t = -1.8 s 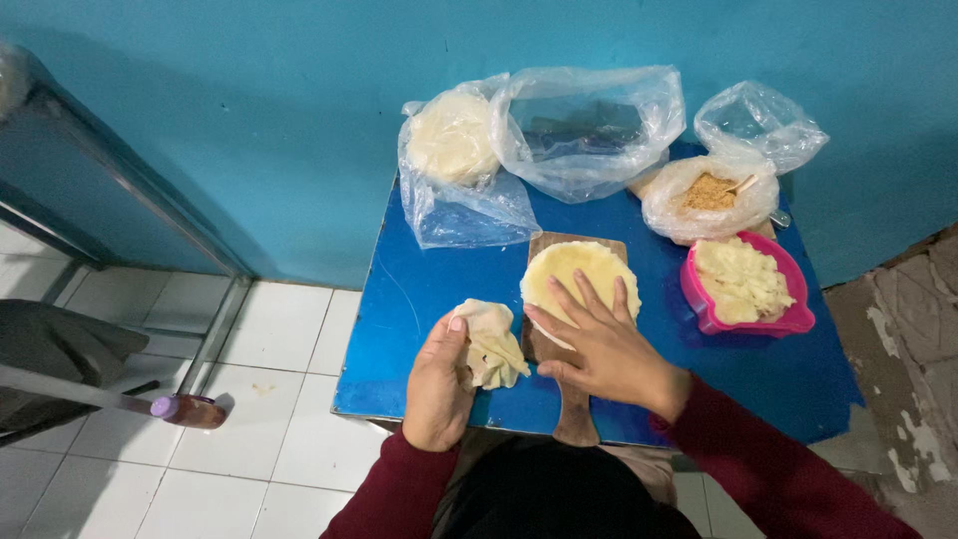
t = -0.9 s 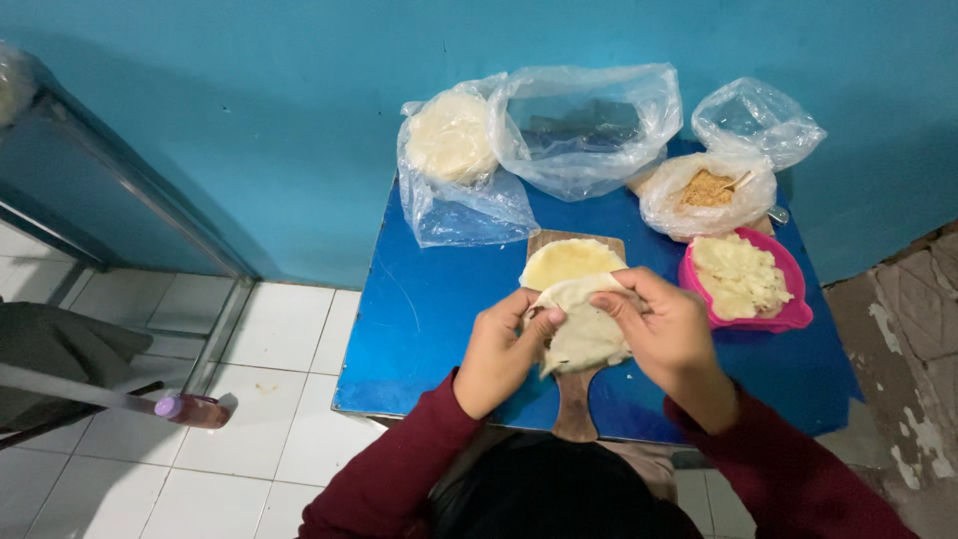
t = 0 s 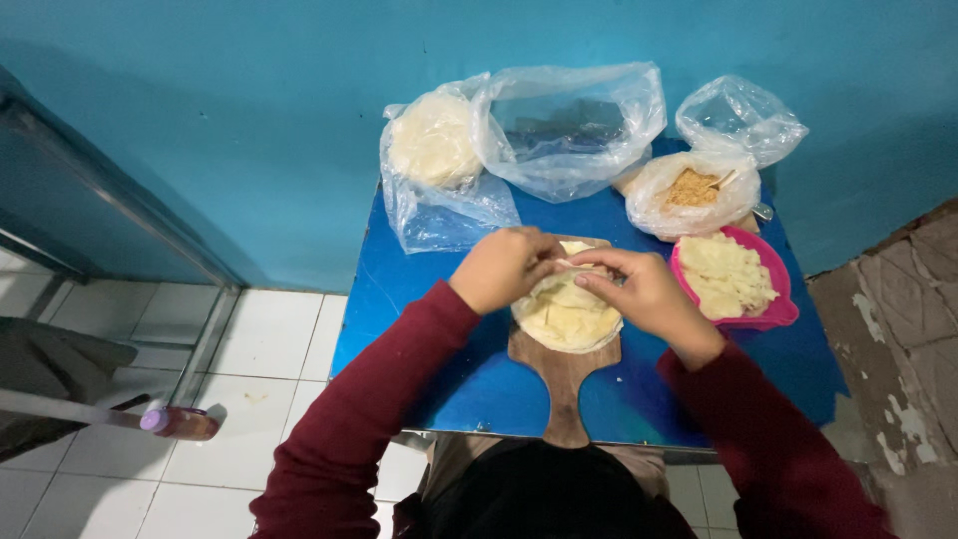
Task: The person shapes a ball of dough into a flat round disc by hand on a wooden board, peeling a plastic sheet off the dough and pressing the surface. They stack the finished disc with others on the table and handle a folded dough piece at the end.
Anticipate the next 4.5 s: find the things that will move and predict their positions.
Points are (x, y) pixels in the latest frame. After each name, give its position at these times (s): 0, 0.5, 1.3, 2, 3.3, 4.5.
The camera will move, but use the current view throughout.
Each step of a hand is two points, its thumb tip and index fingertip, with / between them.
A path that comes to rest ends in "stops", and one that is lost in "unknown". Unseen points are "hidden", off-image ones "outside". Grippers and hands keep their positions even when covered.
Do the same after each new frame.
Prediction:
left hand: (559, 270)/(558, 255) (577, 284)/(573, 277) (551, 251)/(543, 247) (566, 347)/(569, 315) (549, 317)/(550, 310) (548, 257)/(546, 248)
right hand: (582, 283)/(574, 262) (603, 300)/(586, 261) (586, 270)/(591, 267) (593, 299)/(593, 290) (592, 326)/(598, 317) (587, 271)/(603, 268)

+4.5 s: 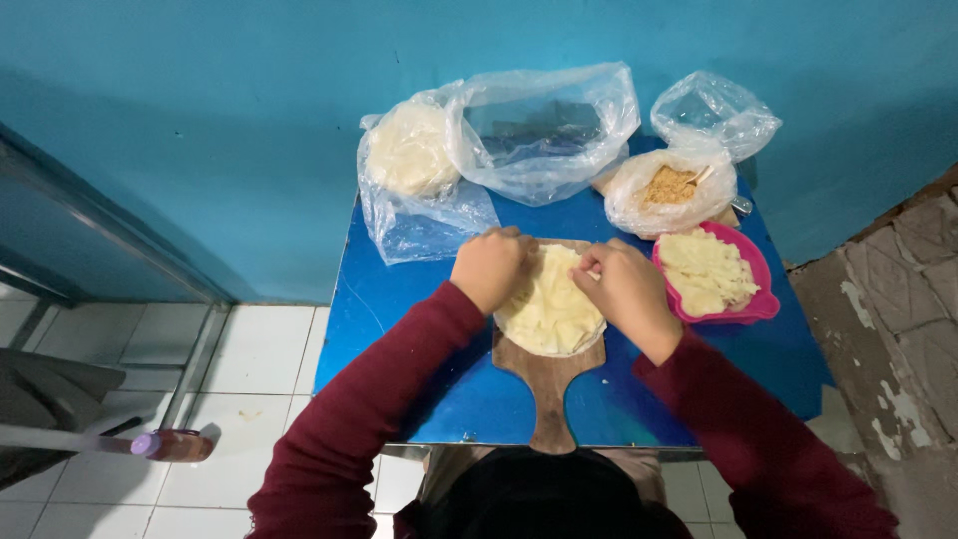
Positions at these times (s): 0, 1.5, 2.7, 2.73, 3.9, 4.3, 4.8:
thin round dough wrapper: (551, 299) (554, 295) (555, 266) (556, 266) (530, 295) stops
left hand: (532, 260)/(530, 252) (548, 348)/(550, 270) (547, 361)/(549, 278) (546, 362)/(548, 277) (453, 444)/(468, 404) (440, 351)/(438, 296) (406, 141)/(405, 155)
right hand: (572, 273)/(587, 269) (574, 321)/(577, 285) (562, 327)/(564, 297) (569, 332)/(569, 301) (726, 427)/(729, 399) (785, 379)/(791, 357) (482, 254)/(465, 237)

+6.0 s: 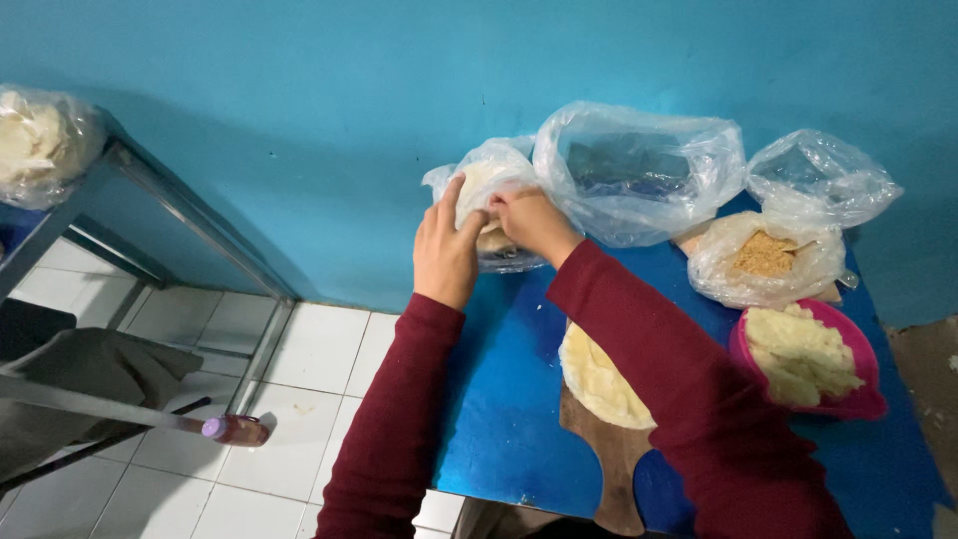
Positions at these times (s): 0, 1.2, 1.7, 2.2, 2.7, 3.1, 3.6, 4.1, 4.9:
clear plastic bag of dough wrappers: (488, 198) (489, 206) (496, 232) (494, 265) (489, 280) (491, 288) (494, 213) (497, 203) (505, 206)
stack of round dough wrappers: hidden (480, 221) (484, 245) (485, 268) (530, 348) (827, 332) (878, 370) (801, 338) (613, 304)
left hand: (476, 223)/(486, 207) (467, 216)/(462, 186) (463, 185)/(481, 199) (467, 207)/(465, 215) (436, 207)/(412, 195) (504, 337)/(510, 282) (492, 236)/(503, 224) (519, 280)/(520, 256) (563, 319)/(608, 305)
right hand: (477, 192)/(475, 192) (478, 199)/(468, 186) (481, 249)/(461, 231) (481, 266)/(462, 246) (588, 334)/(550, 313) (934, 349)/(918, 324) outside (897, 340)/(873, 327) (609, 378)/(618, 354)

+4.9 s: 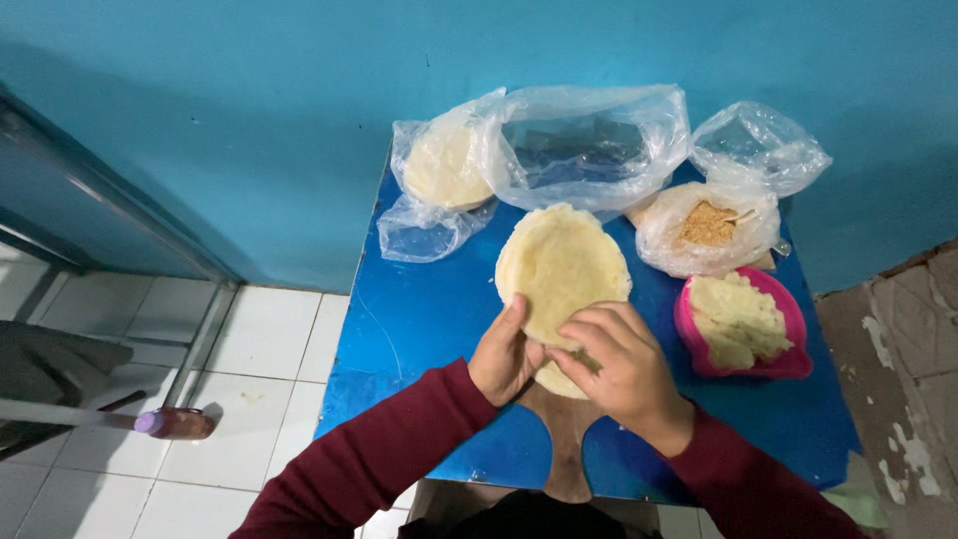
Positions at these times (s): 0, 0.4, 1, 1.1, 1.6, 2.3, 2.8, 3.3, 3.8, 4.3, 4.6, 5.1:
stack of round dough wrappers: (563, 277) (563, 282) (565, 290) (566, 292) (572, 304) (570, 309) (553, 312) (473, 237) (484, 240) (543, 269) (553, 281) (566, 298)
thin round dough wrapper: hidden hidden hidden hidden (589, 287) (588, 290) (656, 289) (609, 269) (570, 330) (566, 381) stops
left hand: (514, 293)/(558, 279) (517, 317)/(560, 286) (544, 352)/(557, 291) (557, 362)/(563, 297) (552, 362)/(567, 311) (556, 342)/(577, 319) (503, 318)/(538, 287) (437, 268)/(454, 241) (452, 269)/(468, 236) (511, 320)/(531, 269) (525, 333)/(546, 282) (555, 349)/(569, 306)
right hand: (558, 351)/(566, 327) (567, 345)/(567, 336) (570, 352)/(568, 346) (570, 353)/(568, 347) (587, 333)/(589, 331) (599, 327)/(581, 287) (707, 250)/(652, 242) (595, 314)/(588, 273) (540, 374)/(528, 322) (566, 345)/(571, 328) (563, 345)/(564, 330) (571, 336)/(573, 330)

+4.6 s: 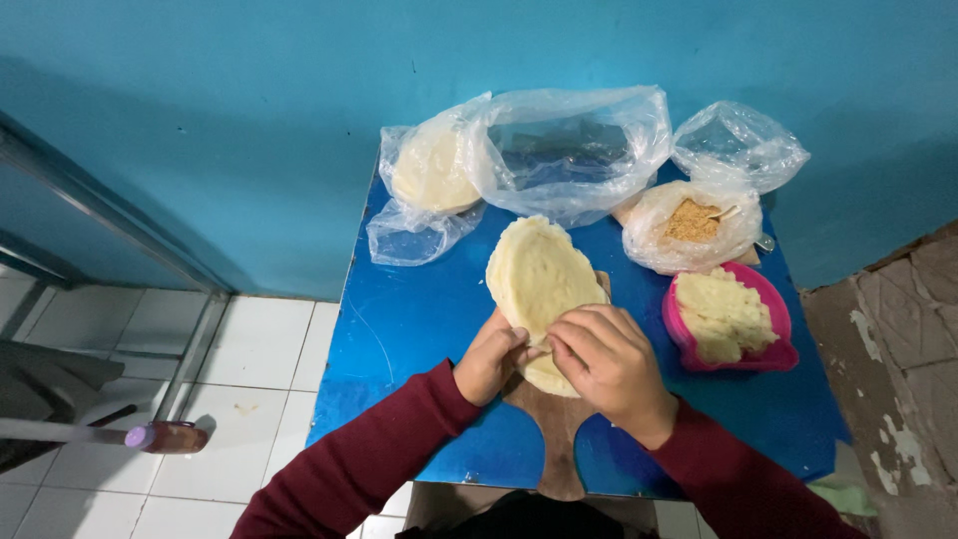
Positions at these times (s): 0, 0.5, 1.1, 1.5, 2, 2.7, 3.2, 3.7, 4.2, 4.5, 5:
stack of round dough wrappers: (543, 281) (556, 298) (550, 301) (548, 311) (510, 286) (471, 243) (483, 245) stops
thin round dough wrapper: hidden (566, 283) (562, 292) (618, 288) (690, 259) (564, 321) (561, 329) stops
left hand: (518, 334)/(537, 283) (547, 349)/(560, 306) (540, 338)/(554, 307) (518, 316)/(544, 299) (455, 283)/(493, 250) (427, 261)/(449, 228) (441, 264)/(462, 236) stops
right hand: (555, 344)/(555, 329) (562, 335)/(564, 329) (546, 346)/(550, 279) (665, 259)/(622, 248) (727, 248)/(692, 217) (554, 343)/(535, 309) (592, 306)/(592, 302) (560, 354)/(558, 346) (564, 352)/(565, 347) (567, 382)/(561, 378) (585, 292)/(583, 276)

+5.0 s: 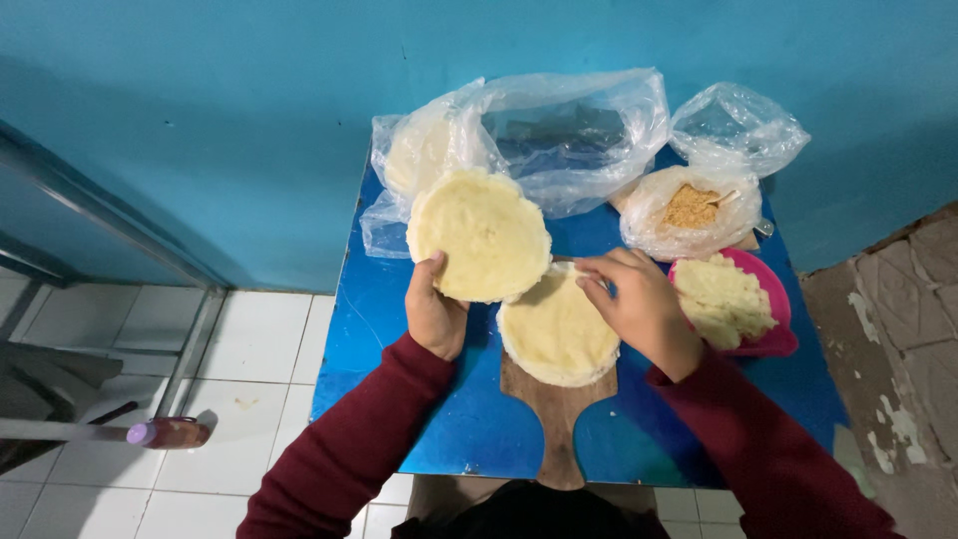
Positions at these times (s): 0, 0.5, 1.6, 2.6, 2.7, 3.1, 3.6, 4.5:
stack of round dough wrappers: (479, 237) (487, 244) (531, 267) (530, 286) (529, 286) (506, 261) (466, 236) (472, 239)
thin round dough wrapper: (558, 322) (560, 322) (560, 363) (560, 363) (560, 363) (560, 363) hidden hidden
thin round dough wrapper: hidden hidden hidden (579, 275) (592, 264) (677, 230) (562, 317) (557, 323)
left hand: (437, 255)/(463, 229) (448, 261)/(471, 237) (503, 292)/(533, 263) (508, 285)/(529, 262) (500, 281)/(521, 257) (464, 262)/(488, 239) (430, 247)/(449, 224) (437, 248)/(459, 225)
right hand: (582, 280)/(580, 265) (583, 278)/(585, 271) (550, 317)/(545, 309) (620, 253)/(573, 243) (643, 237)/(591, 229) (745, 212)/(700, 182) (542, 339)/(532, 297) (579, 293)/(592, 274)

